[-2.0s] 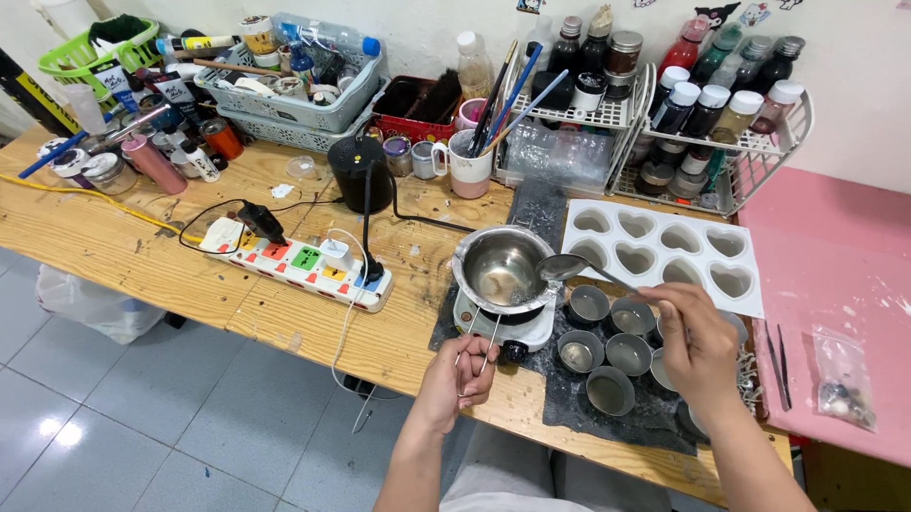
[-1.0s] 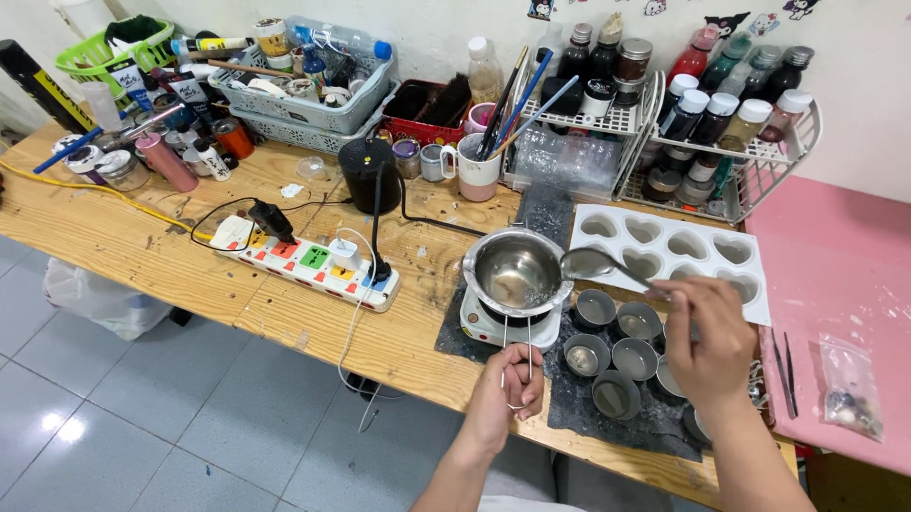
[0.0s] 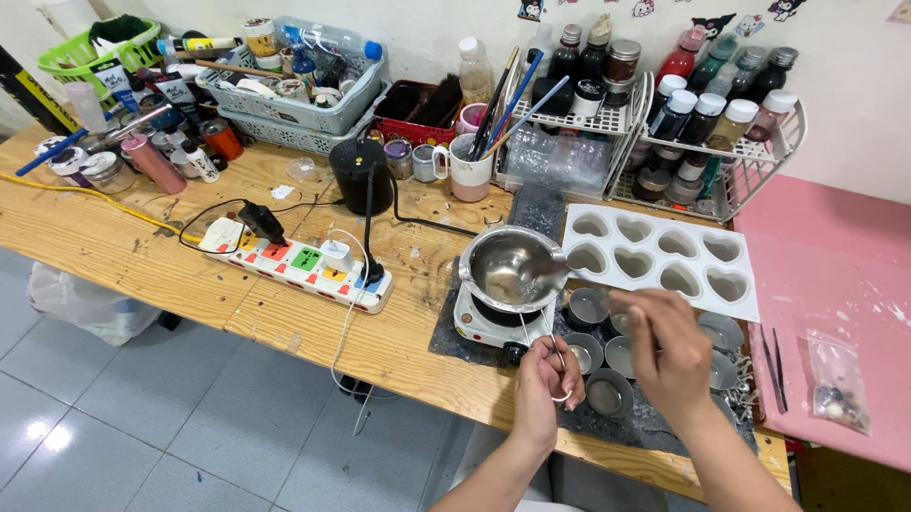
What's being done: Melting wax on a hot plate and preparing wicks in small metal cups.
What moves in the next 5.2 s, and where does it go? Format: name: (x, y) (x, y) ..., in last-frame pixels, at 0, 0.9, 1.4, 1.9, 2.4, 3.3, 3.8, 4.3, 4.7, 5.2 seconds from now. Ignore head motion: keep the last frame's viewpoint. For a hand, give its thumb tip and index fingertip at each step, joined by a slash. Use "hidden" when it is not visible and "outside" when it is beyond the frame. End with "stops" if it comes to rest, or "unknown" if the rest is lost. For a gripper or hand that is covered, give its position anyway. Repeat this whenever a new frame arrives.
steel melting pot with wire handle: (511, 269) (509, 266) (510, 267) (510, 265) (509, 267) (508, 265) (502, 263) (503, 273) (511, 279) (520, 287)
metal spoon: (572, 276) (534, 229) (532, 237) (553, 234) (580, 230) (560, 244) (497, 260) (543, 275) (540, 289) (540, 289)
left hand: (533, 341)/(564, 352) (474, 327)/(494, 351) (470, 327)/(485, 355) (471, 325)/(486, 352) (471, 328)/(487, 355) (480, 326)/(511, 357) (486, 329)/(516, 354) (501, 351)/(527, 365) (501, 356)/(534, 378) (486, 376)/(490, 371)
right hand: (630, 306)/(618, 293) (593, 253)/(561, 237) (586, 264)/(555, 246) (595, 252)/(577, 235) (633, 233)/(622, 227) (593, 248)/(589, 244) (519, 264)/(506, 256) (585, 267)/(582, 235) (771, 369)/(743, 342) (873, 482)/(829, 454)

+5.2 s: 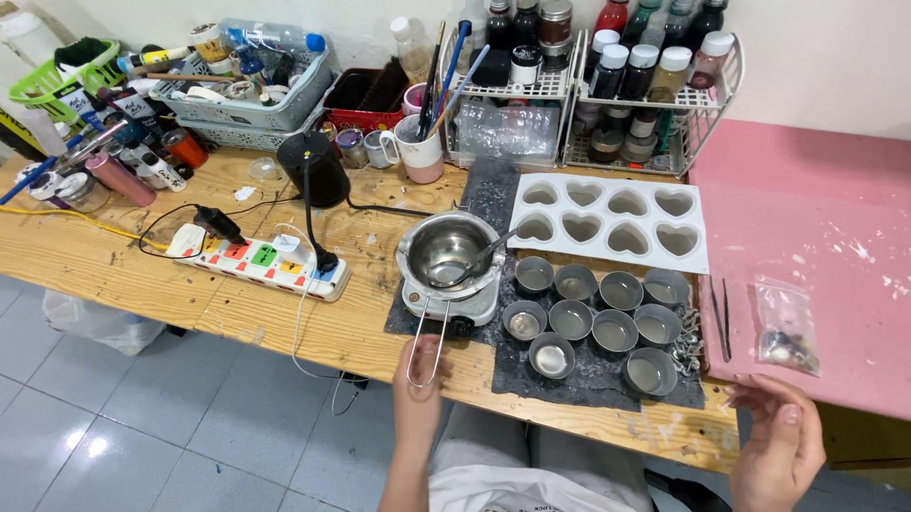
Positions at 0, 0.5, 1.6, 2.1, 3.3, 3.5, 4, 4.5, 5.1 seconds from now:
left hand: (431, 345)/(440, 341) (448, 339)/(443, 330) (439, 349)/(511, 363) (554, 396)/(533, 363) (565, 381)/(544, 347) (565, 380)/(544, 346) (561, 392)/(547, 368) (638, 401)/(640, 389) (633, 408)/(633, 400)
right hand: (793, 405)/(758, 384) (784, 409)/(750, 393) (638, 392)/(689, 365) (641, 392)/(684, 360) (635, 392)/(680, 359) (635, 392)/(681, 356) (637, 392)/(685, 356) (721, 378)/(735, 369) (691, 373)/(703, 364)

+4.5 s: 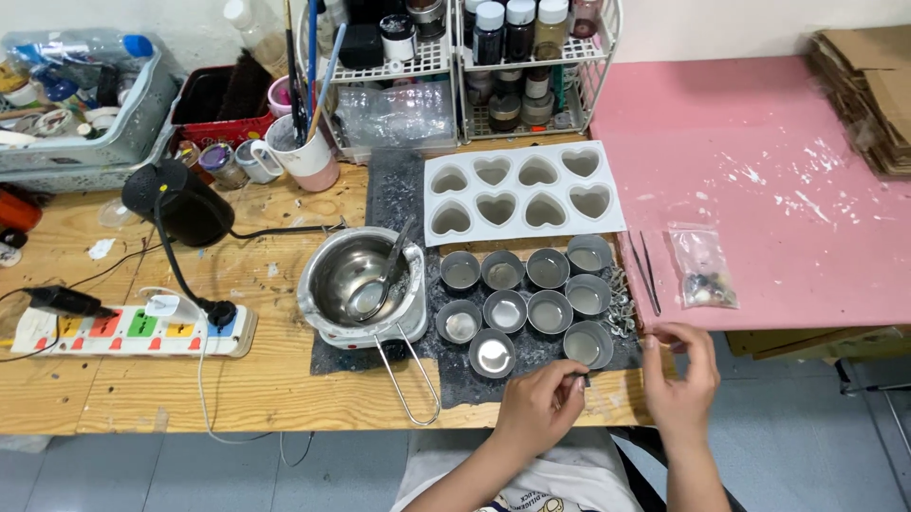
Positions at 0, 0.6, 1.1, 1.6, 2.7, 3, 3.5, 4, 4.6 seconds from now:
short wick with metal tab: hidden (623, 331) (604, 347) (564, 373) (570, 369) (577, 343) (578, 295) (560, 291) (541, 270)
left hand: (580, 384)/(580, 372) (577, 391)/(575, 383) (578, 384)/(566, 343) (555, 381)/(555, 365) (557, 381)/(559, 364) (562, 349)/(564, 335) (569, 305)/(566, 285) (549, 302)/(548, 285) (533, 282)/(532, 264)
right hand: (652, 338)/(662, 327) (624, 338)/(633, 327) (620, 358)/(621, 348) (577, 382)/(587, 372) (579, 375)/(582, 361) (586, 347)/(586, 332) (593, 308)/(596, 290) (578, 305)/(578, 285) (561, 279)/(561, 258)

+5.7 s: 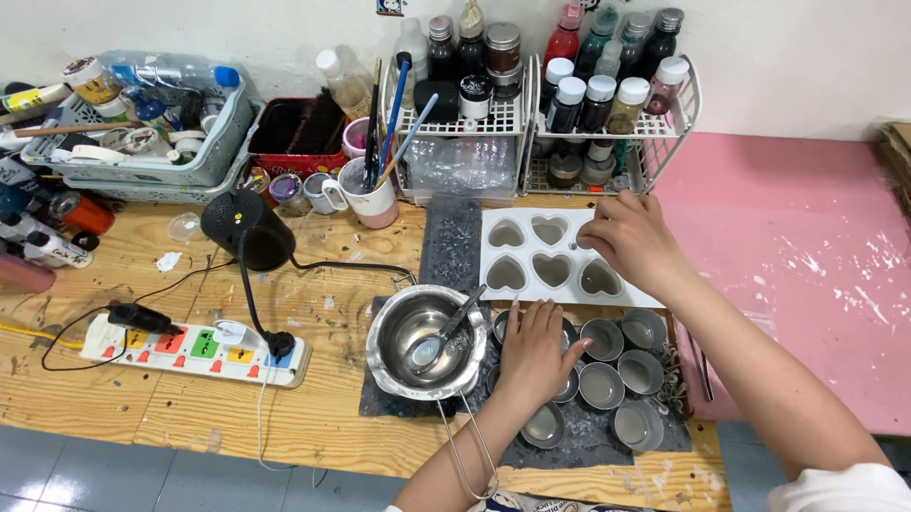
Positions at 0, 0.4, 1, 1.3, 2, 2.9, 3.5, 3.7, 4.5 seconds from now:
short wick with metal tab: (574, 245) (559, 225) (549, 230) (548, 230) (548, 230) (548, 229) (548, 227) (549, 227) (556, 234)
left hand: (589, 343)/(556, 308) (584, 339)/(555, 306) (580, 338)/(551, 305) (580, 338)/(551, 305) (580, 338)/(551, 304) (581, 338)/(553, 305) (580, 339)/(553, 306) (580, 339)/(553, 306) (609, 413)/(607, 369)
right hand: (583, 246)/(585, 240) (569, 227)/(572, 222) (556, 229)/(557, 227) (556, 231)/(556, 229) (555, 229)/(559, 226) (553, 229)/(557, 228) (554, 228)/(559, 226) (554, 228)/(559, 228) (627, 310)/(631, 293)

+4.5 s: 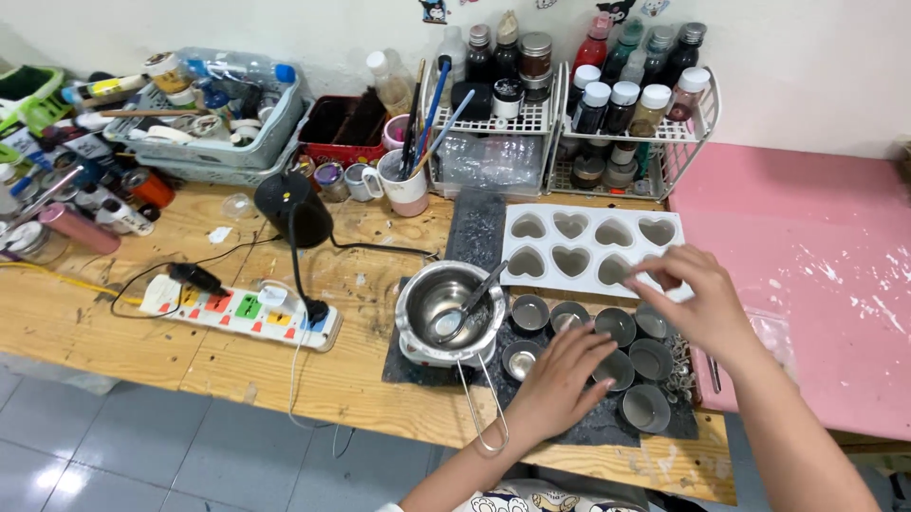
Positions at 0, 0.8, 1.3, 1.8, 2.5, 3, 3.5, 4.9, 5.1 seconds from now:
short wick with metal tab: hidden hidden hidden hidden hidden (698, 404) (664, 391) (660, 363) (660, 362)
left hand: (612, 385)/(612, 344) (423, 420)/(440, 395) (359, 372)/(376, 364) (354, 368)/(366, 357) (585, 411)/(590, 391) (654, 391)/(663, 375) (666, 408)/(677, 386) (646, 373)/(654, 356) (646, 373)/(652, 356)
right hand: (630, 287)/(635, 272) (666, 409)/(660, 396) (693, 404)/(688, 393) (698, 407)/(696, 394) (677, 419)/(684, 403) (708, 412)/(712, 402) (678, 404)/(683, 395) (674, 376)/(675, 358) (674, 375)/(675, 358)

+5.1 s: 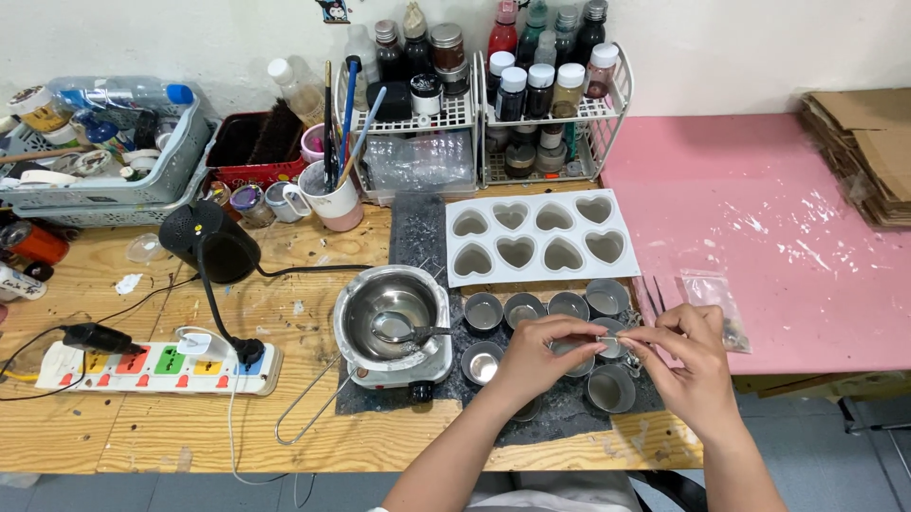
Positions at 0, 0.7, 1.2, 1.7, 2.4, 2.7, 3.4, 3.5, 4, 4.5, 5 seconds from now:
short wick with metal tab: (612, 337) (606, 331) (632, 306) (502, 198) (458, 191) (460, 195) (466, 216) stops
left hand: (600, 351)/(604, 333) (594, 343)/(595, 325) (573, 315)/(559, 285) (562, 312)/(527, 280) (559, 306)/(523, 276) stops
right hand: (628, 348)/(626, 330) (624, 340)/(624, 324) (644, 316)/(649, 302) (506, 203)/(506, 191) (464, 179)/(468, 179) (466, 185)/(468, 183) (470, 216)/(468, 210) stops

